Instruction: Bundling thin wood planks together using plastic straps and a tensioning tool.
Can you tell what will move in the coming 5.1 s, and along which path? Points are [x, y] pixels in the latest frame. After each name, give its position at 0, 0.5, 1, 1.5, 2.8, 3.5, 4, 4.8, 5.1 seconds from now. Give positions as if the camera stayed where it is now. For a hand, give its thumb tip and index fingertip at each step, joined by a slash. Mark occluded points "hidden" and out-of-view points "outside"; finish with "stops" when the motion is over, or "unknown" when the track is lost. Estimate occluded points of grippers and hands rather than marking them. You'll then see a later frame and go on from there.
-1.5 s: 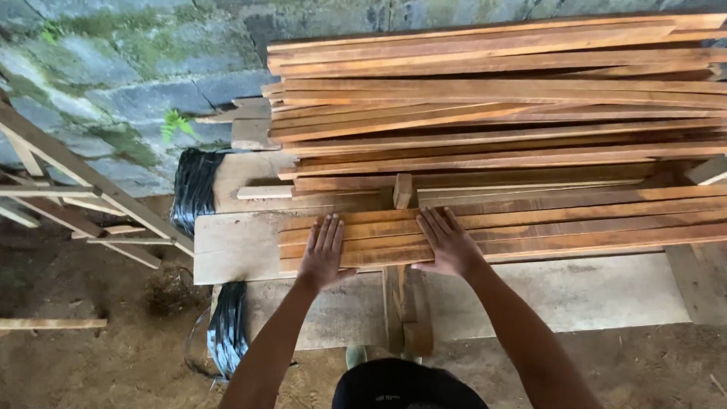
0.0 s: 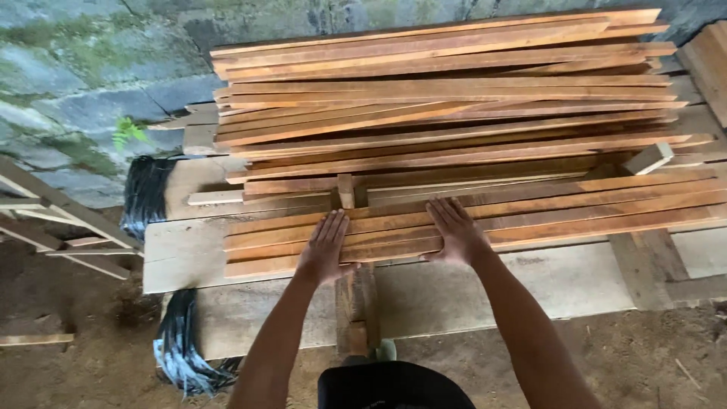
left hand: [358, 267]/[344, 215] [358, 267]/[345, 215] [384, 261]/[381, 215] [417, 258]/[416, 202] [415, 259]/[399, 203] [475, 248]/[461, 199] [457, 252]/[458, 202] [390, 251]/[410, 210] [390, 236]/[404, 200]
right hand: [421, 260]/[430, 203] [421, 262]/[430, 203] [417, 256]/[426, 199] [418, 258]/[417, 202] [536, 244]/[547, 193] [478, 251]/[482, 195] [489, 248]/[486, 198] [552, 235]/[543, 195] [550, 231]/[548, 187]

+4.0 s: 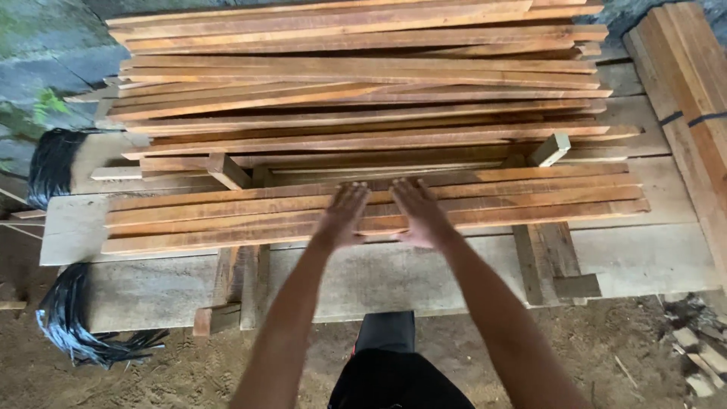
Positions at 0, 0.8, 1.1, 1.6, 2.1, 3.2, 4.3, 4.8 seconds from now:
thin reddish-brown wood plank: [376, 225] [376, 225] [371, 221] [372, 241] [376, 255] [384, 275] [378, 273] [384, 278]
left hand: [365, 240]/[366, 188] [297, 236]/[313, 195] [295, 221]/[304, 184] [292, 239]/[302, 205] [294, 253]/[304, 218] [304, 284]/[307, 273] [357, 287]/[348, 275] [323, 295]/[303, 287]
right hand: [395, 237]/[391, 186] [464, 226]/[453, 184] [463, 222]/[458, 176] [462, 239]/[461, 192] [467, 254]/[466, 209] [476, 272]/[477, 265] [411, 280]/[414, 260] [458, 277]/[470, 268]

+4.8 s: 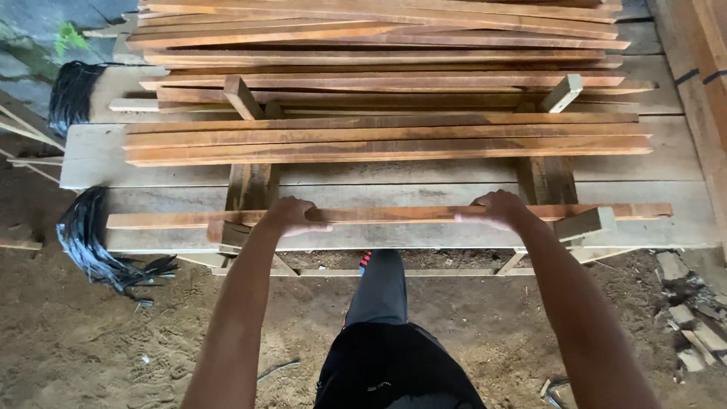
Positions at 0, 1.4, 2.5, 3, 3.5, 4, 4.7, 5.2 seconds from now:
thin orange-brown wood plank: [387, 150] [391, 144] [388, 165] [388, 164] [384, 167] [382, 169] [384, 196] [387, 202]
left hand: [329, 231]/[309, 225] [322, 144]/[327, 150] [321, 166]/[320, 167] [297, 155]/[283, 148] [321, 159]/[316, 166] [318, 163]/[312, 167] [319, 189]/[311, 196] [345, 204]/[338, 209]
right hand: [459, 222]/[471, 218] [489, 139]/[479, 152] [486, 157]/[477, 162] [496, 142]/[503, 138] [461, 155]/[470, 164] [464, 161]/[472, 171] [470, 187]/[473, 193] [448, 198]/[465, 210]

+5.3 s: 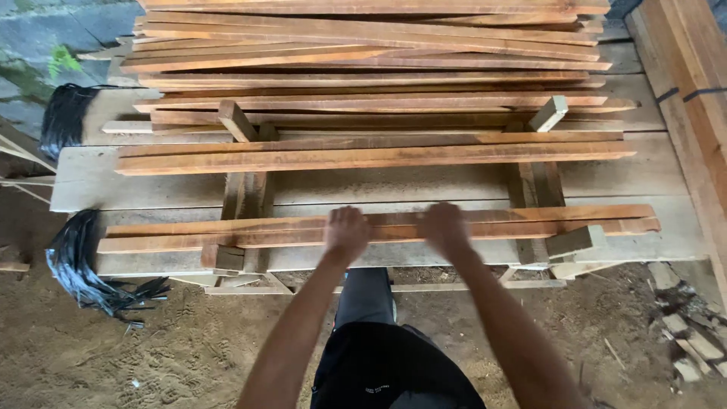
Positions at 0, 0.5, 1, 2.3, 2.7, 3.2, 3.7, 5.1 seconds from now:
thin orange wood plank: [376, 157] [376, 157] [376, 157] [378, 153] [373, 153] [373, 157] [377, 166] [373, 177]
left hand: [365, 223]/[355, 221] [345, 251]/[322, 220] [331, 254]/[303, 216] [304, 156]/[315, 163] [305, 159]/[309, 162] [307, 162]/[307, 163] [302, 168]/[301, 174] [308, 177]/[301, 180]
right hand: [418, 220]/[433, 225] [444, 247]/[458, 214] [466, 247]/[492, 213] [462, 143]/[481, 149] [464, 144]/[465, 144] [464, 146]/[465, 148] [473, 155]/[485, 165] [446, 174]/[455, 175]

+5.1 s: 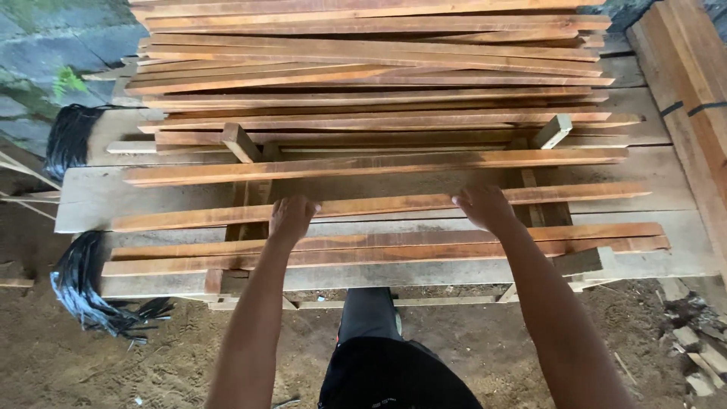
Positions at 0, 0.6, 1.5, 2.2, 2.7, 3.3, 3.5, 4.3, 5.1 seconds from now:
thin orange wood plank: [382, 204] [383, 227] stops
left hand: [316, 205]/[309, 207] [315, 225]/[309, 229] [360, 237]/[348, 240] [300, 220]/[296, 229] [300, 217]/[298, 224] [312, 198]/[300, 207] [316, 175]/[302, 166] [319, 166]/[307, 169] [320, 164]/[307, 168]
right hand: [456, 200]/[464, 201] [469, 228]/[467, 220] [394, 227]/[412, 235] [468, 215]/[476, 222] [462, 209]/[474, 227] [460, 200]/[470, 200] [453, 178]/[456, 161] [439, 159]/[443, 167] [443, 156]/[459, 165]

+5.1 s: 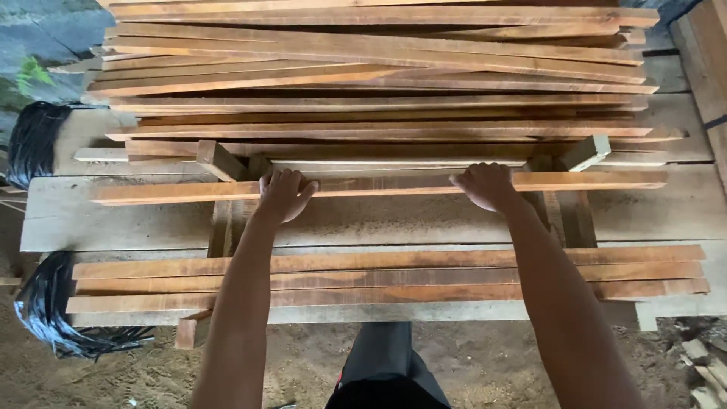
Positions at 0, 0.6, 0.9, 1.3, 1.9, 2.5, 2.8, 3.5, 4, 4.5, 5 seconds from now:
thin wood plank with dark middle: [378, 185] [375, 182] [377, 180] [380, 201] [382, 235] [383, 245] [383, 249] [386, 251] stops
left hand: [315, 185]/[301, 187] [311, 179]/[301, 182] [314, 177]/[303, 180] [312, 196]/[305, 198] [315, 231]/[305, 231] [314, 243]/[303, 238] [371, 249]/[359, 230] [373, 250]/[362, 244] [334, 256]/[319, 247] [335, 257]/[315, 251] [336, 257]/[313, 246]
right hand: [452, 178]/[469, 186] [461, 171]/[467, 176] [459, 167]/[469, 174] [460, 189]/[469, 194] [461, 224]/[470, 228] [464, 244]/[471, 235] [391, 253]/[413, 247] [451, 259]/[470, 255] [483, 258]/[503, 239] [480, 256]/[503, 237] [482, 258]/[503, 244]

